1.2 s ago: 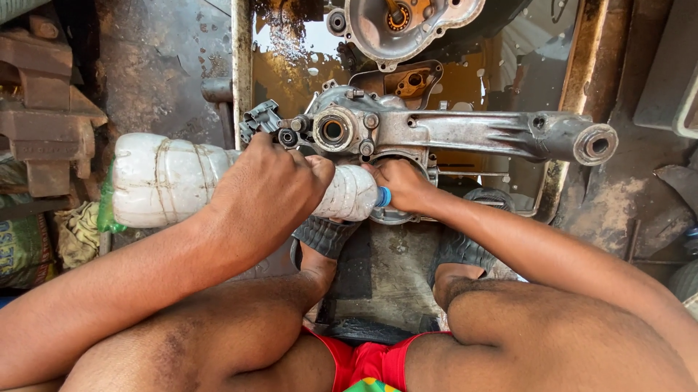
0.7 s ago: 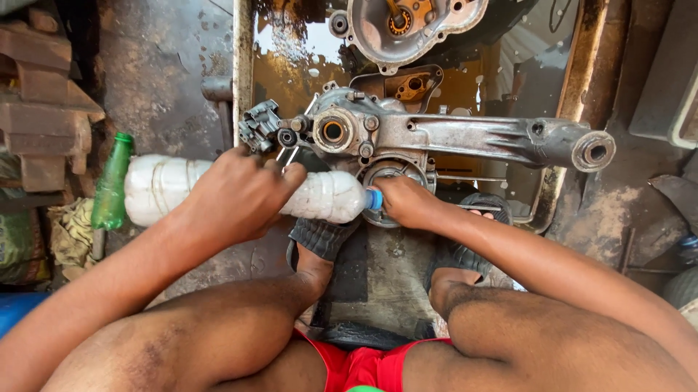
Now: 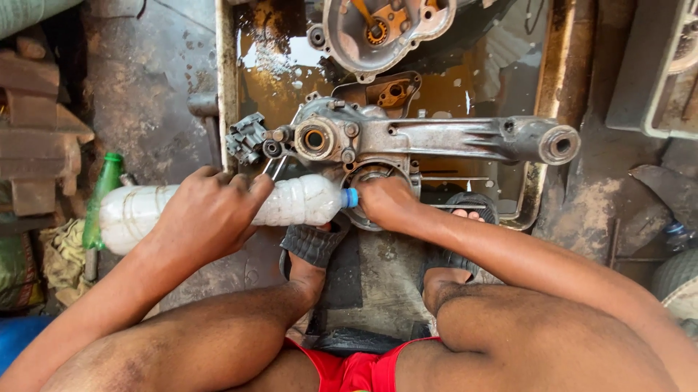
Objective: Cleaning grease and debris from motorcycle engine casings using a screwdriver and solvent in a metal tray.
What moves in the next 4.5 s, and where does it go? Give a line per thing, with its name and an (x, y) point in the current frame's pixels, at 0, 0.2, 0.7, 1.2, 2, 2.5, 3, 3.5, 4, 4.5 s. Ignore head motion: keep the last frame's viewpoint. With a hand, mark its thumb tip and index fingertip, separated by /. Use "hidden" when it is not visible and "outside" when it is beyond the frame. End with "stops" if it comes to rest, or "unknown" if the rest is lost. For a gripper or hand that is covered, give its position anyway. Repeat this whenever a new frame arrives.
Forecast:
white plastic bottle with blue cap: (226, 209) (228, 207) (218, 202) (204, 193) (232, 181) (228, 180) (207, 185) (161, 193) (140, 232) (169, 220)
left hand: (252, 223)/(259, 187) (254, 221)/(260, 184) (251, 197)/(263, 179) (257, 174)/(271, 158) (306, 162)/(303, 160) (291, 155)/(297, 149) (278, 161)/(281, 148) (213, 159)/(216, 148) (169, 203)/(183, 208) (214, 215)/(220, 189)
right hand: (361, 199)/(367, 201) (360, 205)/(374, 207) (355, 184)/(360, 197) (364, 162)/(373, 178) (412, 110)/(400, 139) (366, 158)/(368, 116) (395, 211)/(405, 148) (379, 164)/(414, 120) (355, 197)/(369, 126) (354, 216)/(330, 187)

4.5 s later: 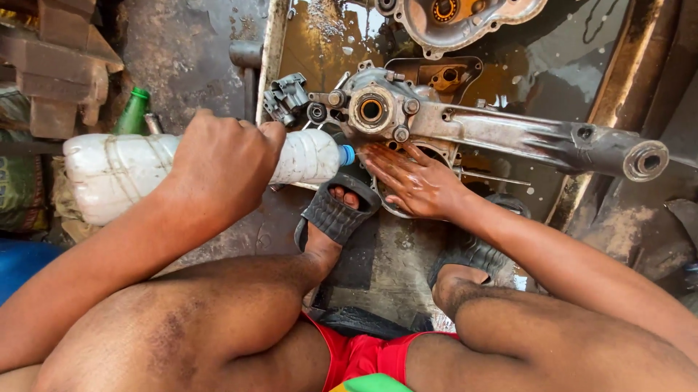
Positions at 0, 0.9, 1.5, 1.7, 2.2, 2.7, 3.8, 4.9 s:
white plastic bottle with blue cap: (205, 167) (244, 163) (255, 165) (258, 170) (255, 190) (246, 182) (246, 173) (266, 164)
left hand: (250, 170)/(260, 144) (288, 167)/(296, 144) (298, 172)/(307, 148) (300, 177)/(308, 153) (294, 213)/(305, 177) (286, 206)/(294, 169) (286, 177)/(295, 157) (315, 163)/(319, 155)
right hand: (384, 198)/(366, 164) (418, 187)/(427, 147) (413, 190)/(414, 152) (418, 206)/(429, 170) (413, 225)/(414, 204) (405, 220)/(402, 201) (407, 221)/(397, 206) (421, 217)/(408, 171)

